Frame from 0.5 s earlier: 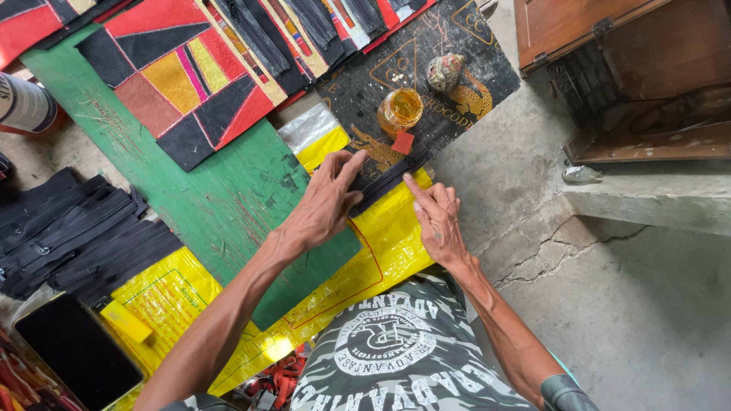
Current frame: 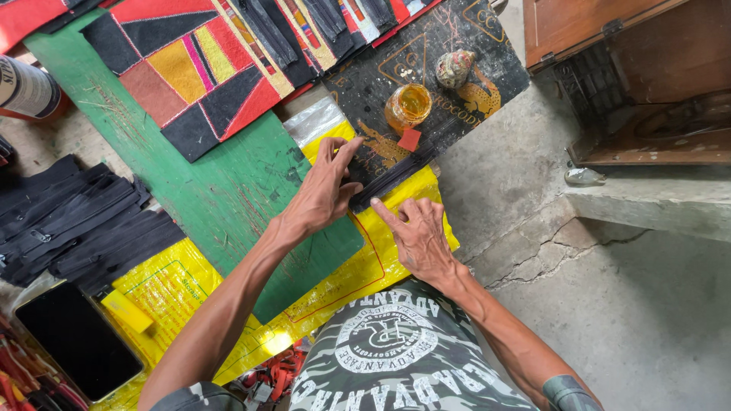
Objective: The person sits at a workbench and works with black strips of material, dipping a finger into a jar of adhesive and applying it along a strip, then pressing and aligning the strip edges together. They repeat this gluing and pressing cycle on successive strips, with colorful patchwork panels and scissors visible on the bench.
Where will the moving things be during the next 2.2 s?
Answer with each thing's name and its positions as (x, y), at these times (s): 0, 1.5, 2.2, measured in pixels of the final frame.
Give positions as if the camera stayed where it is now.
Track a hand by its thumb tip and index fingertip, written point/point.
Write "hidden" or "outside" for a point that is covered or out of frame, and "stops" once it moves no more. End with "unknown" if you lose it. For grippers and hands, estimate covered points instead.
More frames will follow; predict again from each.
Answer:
right hand: (395, 229)/(371, 202) (440, 119)/(420, 117) (414, 127)/(418, 111)

